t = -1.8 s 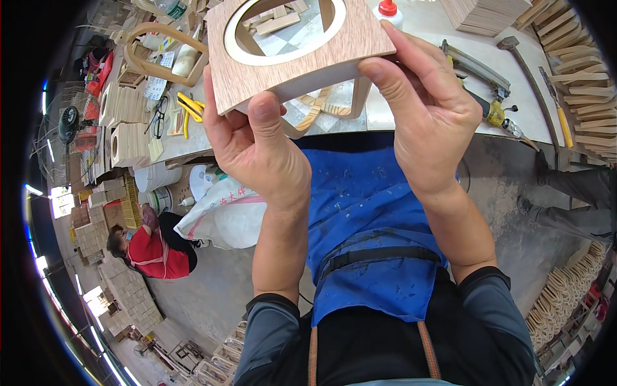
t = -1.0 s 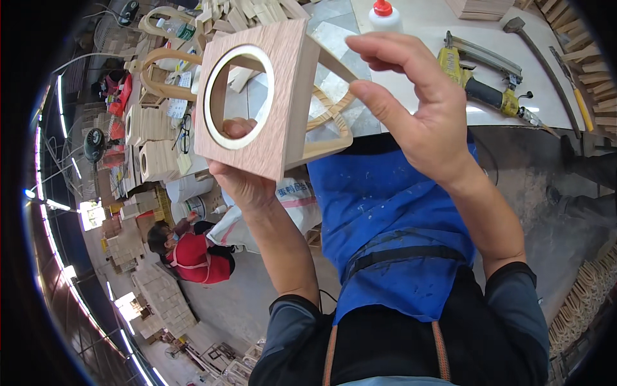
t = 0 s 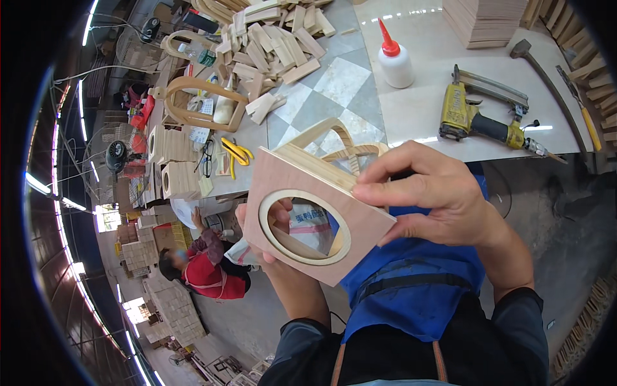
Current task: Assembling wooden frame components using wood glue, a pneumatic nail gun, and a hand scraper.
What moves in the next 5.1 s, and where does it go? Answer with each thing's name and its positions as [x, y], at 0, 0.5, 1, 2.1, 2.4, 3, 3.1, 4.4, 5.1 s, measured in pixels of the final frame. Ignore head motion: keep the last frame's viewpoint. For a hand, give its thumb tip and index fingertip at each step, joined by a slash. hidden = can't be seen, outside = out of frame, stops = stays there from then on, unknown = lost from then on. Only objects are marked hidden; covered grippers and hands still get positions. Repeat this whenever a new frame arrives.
arched wooden frame with round-holed square base: [316, 205] [320, 195] [332, 172] [363, 129] [362, 129] [328, 148] [327, 146] [318, 152] [335, 153]
left hand: [268, 283]/[250, 207] [271, 274]/[255, 197] [286, 234]/[267, 148] unknown
right hand: [381, 247]/[359, 203] [388, 233]/[370, 185] [407, 192]/[395, 122] [422, 127]/[412, 69] [421, 126]/[410, 69] [480, 98]/[447, 16] [522, 74]/outside [540, 127]/[534, 80] [499, 129]/[487, 98]

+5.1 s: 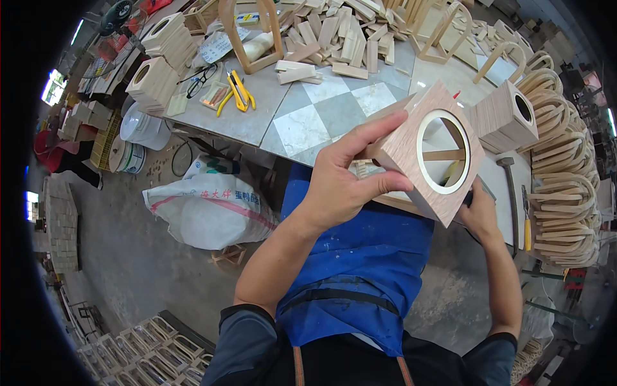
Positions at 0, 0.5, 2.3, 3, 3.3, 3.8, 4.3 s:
arched wooden frame with round-holed square base: [424, 154] [442, 170] [439, 174] [434, 175] [423, 153] [418, 110] [424, 125]
yellow pneumatic nail gun: [463, 191] [563, 224] [517, 240] [521, 234] [515, 210] [517, 162] [537, 200]
left hand: [407, 197]/[404, 123] [426, 218]/[437, 153] [425, 232]/[441, 172] [395, 211]/[404, 141] [386, 166]/[375, 110] [422, 173]/[391, 115] [424, 181]/[399, 128]
right hand: [468, 204]/[471, 180] [541, 261]/[542, 227] [506, 263]/[489, 253] [500, 268]/[499, 241] [495, 248]/[497, 210] [500, 193]/[495, 171] [520, 239]/[521, 210]

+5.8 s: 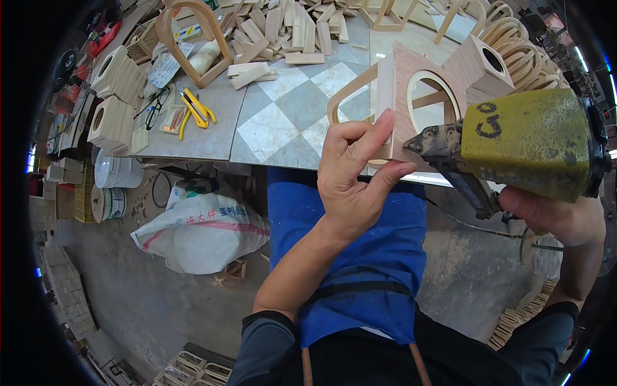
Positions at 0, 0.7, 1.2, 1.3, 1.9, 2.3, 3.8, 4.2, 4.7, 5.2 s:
yellow pneumatic nail gun: [516, 150] [516, 159] [519, 159] [519, 158] [508, 154] [521, 158] [507, 161] [507, 159] [510, 160] [514, 168]
right hand: [504, 207]/[496, 166] [509, 207]/[497, 183] [511, 214]/[498, 167] [509, 213]/[498, 167] [503, 203]/[487, 170] [516, 210]/[509, 167] [494, 214]/[489, 168] [494, 213]/[489, 168] [495, 205]/[489, 171] [499, 201]/[498, 178]

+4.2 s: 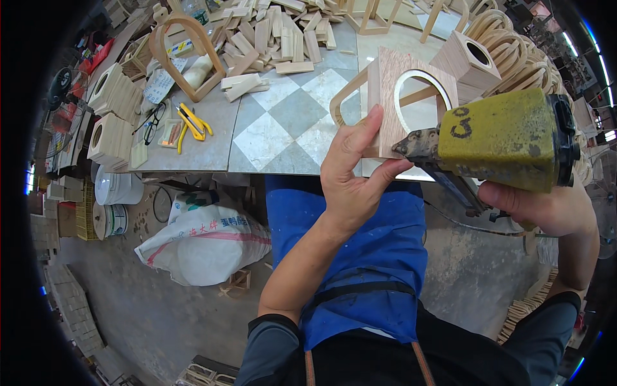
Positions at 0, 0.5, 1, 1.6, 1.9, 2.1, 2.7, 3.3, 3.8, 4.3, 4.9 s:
arched wooden frame with round-holed square base: [397, 102] [397, 104] [396, 104] [385, 102] [372, 103] [369, 102] [390, 106] [397, 110] [402, 109] [302, 131] [315, 147]
yellow pneumatic nail gun: [492, 146] [499, 150] [502, 156] [526, 148] [518, 143] [509, 141] [499, 147] [499, 157] [506, 152] [458, 137] [431, 130]
left hand: [407, 169]/[379, 113] [407, 168]/[378, 112] [403, 165]/[365, 110] [365, 135]/[321, 87] [342, 122]/[309, 80] [339, 122]/[274, 93] [409, 160]/[375, 106] [414, 171]/[387, 115] [402, 165]/[374, 113] [215, 150]/[238, 121] [259, 126]/[266, 111]
right hand: [483, 199]/[475, 156] [484, 192]/[476, 159] [489, 189]/[488, 167] [510, 183]/[508, 163] [504, 178]/[505, 169] [495, 178]/[497, 169] [481, 183]/[481, 157] [487, 196]/[477, 156] [498, 189]/[493, 157] [468, 151]/[467, 137] [437, 149]/[440, 123]

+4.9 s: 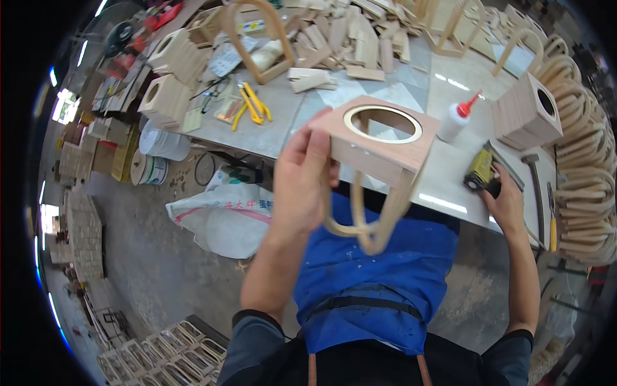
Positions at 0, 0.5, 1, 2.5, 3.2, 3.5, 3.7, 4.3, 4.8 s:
arched wooden frame with round-holed square base: [371, 164] [371, 151] [383, 148] [379, 153] [384, 150] [383, 151] [379, 150] [407, 189] [395, 202]
yellow-handled hand scraper: [552, 218] [552, 218] [551, 210] [447, 193] [461, 187] [456, 200] [440, 217] [463, 224] [450, 188]
left hand: [321, 131]/[331, 115] [411, 111]/[393, 110] [422, 126]/[400, 117] [425, 123]/[403, 125] [432, 122]/[411, 128] [428, 126]/[405, 124] [420, 124]/[400, 110] [409, 167]/[410, 139] [410, 161]/[407, 155]
right hand: [486, 191]/[496, 165] [534, 198]/[544, 187] [542, 216]/[545, 214] [454, 239]/[459, 201] [470, 240]/[470, 198] [462, 249]/[464, 210] [444, 261]/[449, 228] [445, 269]/[457, 237] [459, 244]/[467, 202]

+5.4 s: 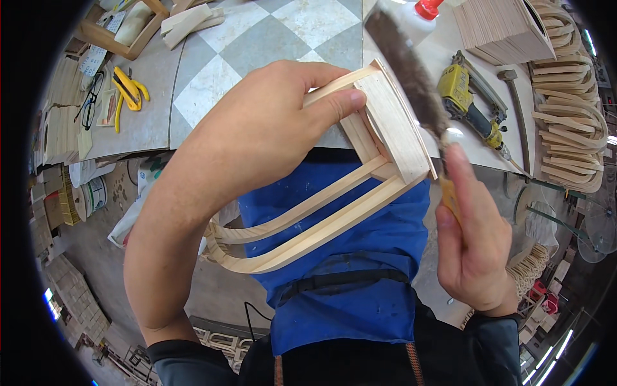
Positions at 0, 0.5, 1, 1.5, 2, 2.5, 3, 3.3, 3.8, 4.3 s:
arched wooden frame with round-holed square base: [342, 169] [340, 176] [328, 145] [294, 173] [300, 200] [278, 193] [131, 297] [181, 298] [251, 295] [255, 287]
yellow-handled hand scraper: [429, 116] [455, 134] [426, 185] [412, 183] [406, 182] [393, 170] [379, 157] [320, 104] [291, 75] [299, 73]
left hand: [353, 99]/[339, 91] [352, 117]/[343, 96] [337, 203]/[361, 134] [180, 168]/[235, 150] [190, 181]/[240, 181] [175, 189]/[222, 170] [110, 310]/[119, 290] [155, 316]/[165, 302] [227, 290]/[240, 286] [234, 274]/[245, 272]
right hand: [446, 209]/[449, 152] [451, 227]/[470, 175] [419, 235]/[435, 201] [409, 234]/[415, 199] [407, 228]/[412, 194] unknown

